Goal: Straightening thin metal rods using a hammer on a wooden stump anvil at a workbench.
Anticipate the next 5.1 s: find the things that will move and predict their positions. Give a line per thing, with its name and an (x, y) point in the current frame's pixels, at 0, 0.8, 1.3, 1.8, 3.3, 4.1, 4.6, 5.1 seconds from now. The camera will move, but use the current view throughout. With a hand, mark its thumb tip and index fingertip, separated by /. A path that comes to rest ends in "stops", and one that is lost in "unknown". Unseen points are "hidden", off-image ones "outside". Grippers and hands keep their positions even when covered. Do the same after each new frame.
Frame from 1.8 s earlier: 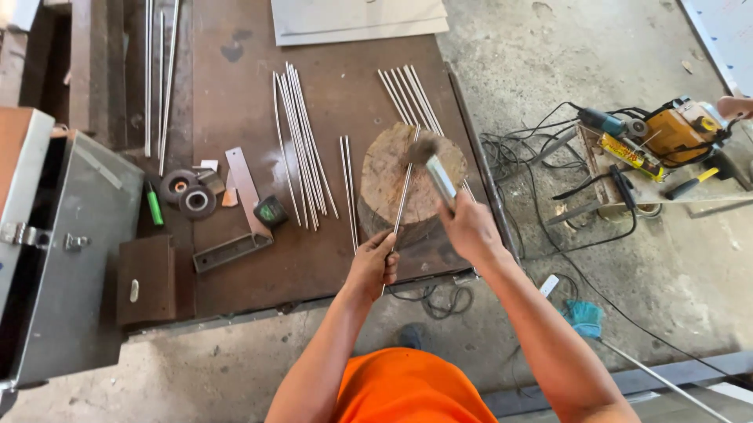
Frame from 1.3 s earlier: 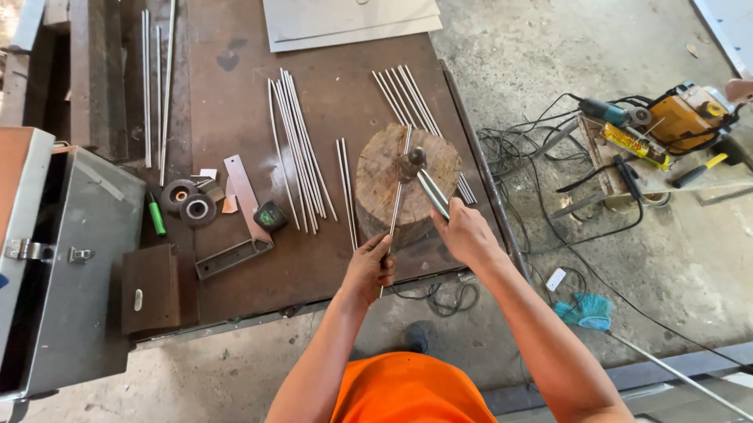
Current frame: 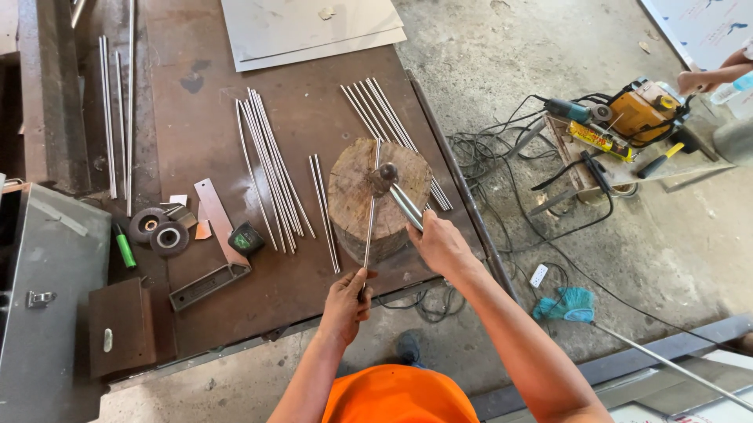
ball-peen hammer with metal handle: (406, 206) (406, 205) (405, 206) (405, 203) (417, 171) (431, 219) (433, 221) (428, 201)
thin metal rod: (371, 217) (371, 217) (370, 216) (371, 216) (375, 171) (376, 189) (378, 174) (377, 176)
left hand: (361, 270)/(374, 275) (361, 271)/(374, 275) (361, 271)/(374, 275) (367, 279)/(362, 297) (374, 241)/(376, 261) (372, 232)/(385, 243) (370, 195)/(392, 206) (380, 237)/(388, 250)
right hand: (410, 225)/(426, 229) (409, 226)/(425, 230) (409, 226)/(426, 229) (410, 224)/(426, 228) (413, 204)/(435, 209) (428, 239)/(447, 247) (427, 239)/(444, 248) (426, 219)/(446, 228)

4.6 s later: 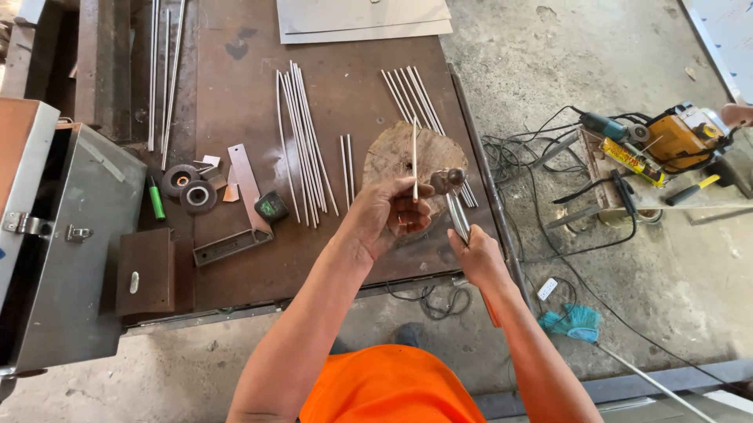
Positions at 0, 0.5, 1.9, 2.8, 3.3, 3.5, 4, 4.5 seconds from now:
ball-peen hammer with metal handle: (458, 216) (457, 195) (459, 176) (469, 194) (473, 197) (476, 199) (479, 202) (475, 212)
thin metal rod: (415, 159) (407, 164) (409, 203) (417, 166) (372, 164) (338, 173) (348, 198) (348, 198)
left hand: (406, 177)/(426, 192) (403, 224)/(407, 239) (395, 262)/(399, 280) (407, 190)/(424, 206) (377, 231)/(386, 227) (358, 229)/(360, 226) (361, 227)/(353, 232) (349, 209)/(345, 213)
right hand: (450, 232)/(465, 245) (453, 212)/(471, 224) (457, 198)/(471, 209) (459, 206)/(472, 220) (461, 209)/(476, 222) (462, 211)/(476, 228) (467, 217)/(482, 232) (463, 224)/(477, 239)

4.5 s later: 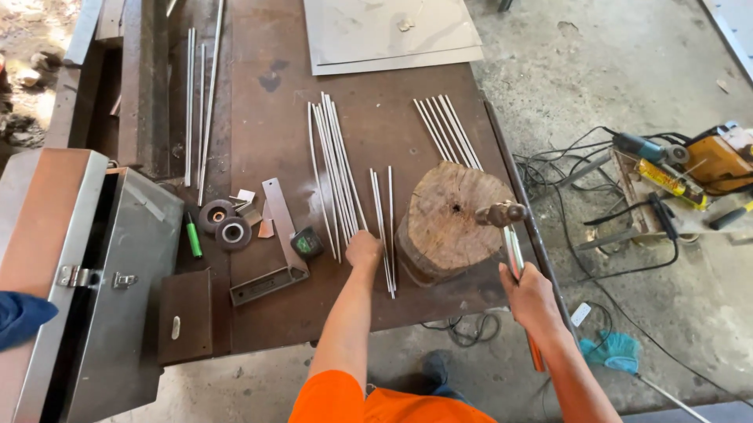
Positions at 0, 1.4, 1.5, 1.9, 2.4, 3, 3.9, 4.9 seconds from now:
ball-peen hammer with metal handle: (513, 253) (505, 249) (501, 248) (504, 247) (529, 257) (562, 271) (499, 285) (505, 229)
long thin metal rod: (348, 170) (364, 206) (363, 208) (431, 243) (435, 275) (433, 262) (417, 262) (397, 234)
left hand: (374, 240)/(370, 243) (366, 213)/(375, 214) (371, 221)/(379, 222) (406, 359)/(406, 357) (390, 381)/(389, 381) (381, 344)/(390, 356) (331, 318)/(326, 322) (340, 277)/(334, 286)
right hand: (501, 266)/(516, 281) (492, 263)/(504, 277) (491, 263)/(503, 276) (494, 262)/(509, 274) (512, 265)/(521, 286) (540, 278)/(545, 297) (498, 310)/(510, 312) (490, 253)/(501, 275)

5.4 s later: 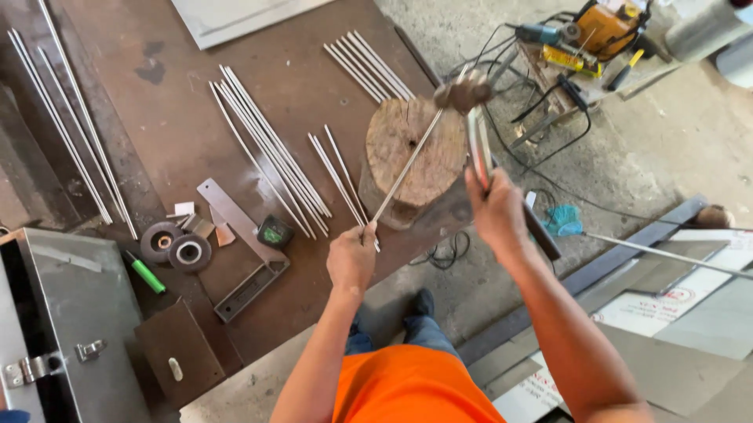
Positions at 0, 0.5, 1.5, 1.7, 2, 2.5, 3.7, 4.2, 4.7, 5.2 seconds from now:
ball-peen hammer with metal handle: (479, 145) (462, 164) (461, 171) (462, 168) (482, 145) (468, 172) (490, 186) (488, 188) (488, 183) (478, 133)
long thin metal rod: (412, 159) (424, 128) (423, 122) (424, 127) (426, 111) (432, 99) (469, 138) (429, 152) (392, 184) (375, 179)
left hand: (374, 223)/(369, 235) (407, 197)/(401, 208) (400, 210)/(398, 223) (400, 223)/(406, 238) (411, 195)/(417, 212) (417, 190)/(422, 208) (465, 175)/(481, 189) (434, 248)/(435, 254) (339, 256)/(325, 276) (316, 241)/(300, 257)
right hand: (465, 176)/(479, 192) (466, 186)/(485, 196) (467, 194)/(488, 200) (468, 193)/(486, 198) (478, 177)/(494, 186) (475, 194)/(493, 199) (488, 208)/(497, 221) (486, 209)/(497, 221) (490, 205)/(501, 215) (480, 152)/(496, 163)

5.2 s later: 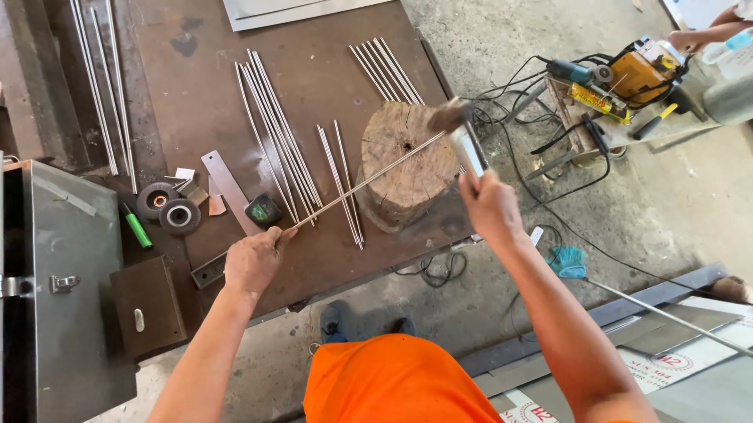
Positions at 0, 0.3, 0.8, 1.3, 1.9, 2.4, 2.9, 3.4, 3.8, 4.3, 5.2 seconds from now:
ball-peen hammer with metal handle: (468, 156) (479, 151) (453, 174) (472, 174) (474, 193) (474, 191) (472, 170) (457, 175) (450, 199) (518, 220) (479, 206)
long thin metal rod: (362, 184) (371, 179) (397, 164) (411, 157) (452, 190) (400, 177) (390, 172) (416, 149) (450, 205) (462, 243) (417, 225)
left hand: (293, 234)/(275, 246) (299, 230)/(280, 241) (331, 203)/(314, 210) (355, 206)/(345, 222) (442, 191)/(463, 215) (348, 249)/(350, 262) (323, 215)/(311, 225) (358, 202)/(349, 213) (434, 237)/(438, 250) (338, 248)/(326, 245) (420, 248)/(430, 268)
right hand: (467, 175)/(483, 189) (464, 177)/(479, 192) (455, 184)/(472, 195) (464, 196)/(479, 207) (467, 211)/(479, 222) (468, 209)/(481, 221) (474, 186)/(488, 197) (448, 198)/(460, 210) (439, 222)/(449, 233) (524, 231)/(507, 266) (480, 212)/(479, 237)

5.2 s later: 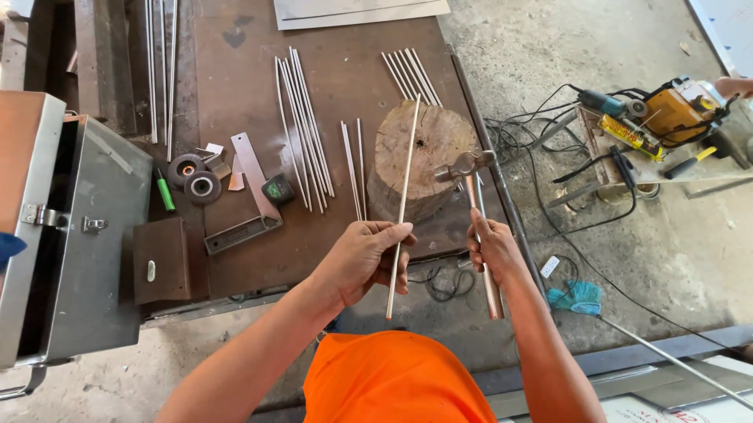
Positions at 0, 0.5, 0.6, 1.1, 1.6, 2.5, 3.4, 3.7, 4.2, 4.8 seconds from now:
ball-peen hammer with metal handle: (475, 206) (491, 199) (504, 184) (476, 151) (471, 164) (462, 199) (460, 187) (474, 152) (452, 163) (473, 187)
long thin metal rod: (404, 202) (377, 190) (373, 188) (382, 181) (412, 162) (419, 158) (420, 135) (425, 132) (420, 152) (407, 184)
left hand: (403, 223)/(411, 244) (311, 251)/(308, 257) (306, 241)/(300, 249) (321, 230)/(314, 239) (354, 217)/(345, 229) (410, 165)/(432, 180) (403, 227)/(410, 238) (406, 225)/(412, 238) (392, 251)/(397, 266) (380, 260)/(390, 280)
right hand: (475, 211)/(472, 236) (481, 208)/(482, 234) (489, 193)/(491, 220) (467, 166)/(479, 183) (453, 183)/(467, 203) (454, 209)/(459, 234) (454, 202)/(465, 222) (457, 171)/(467, 187) (454, 177)/(467, 190) (460, 196)/(470, 219)

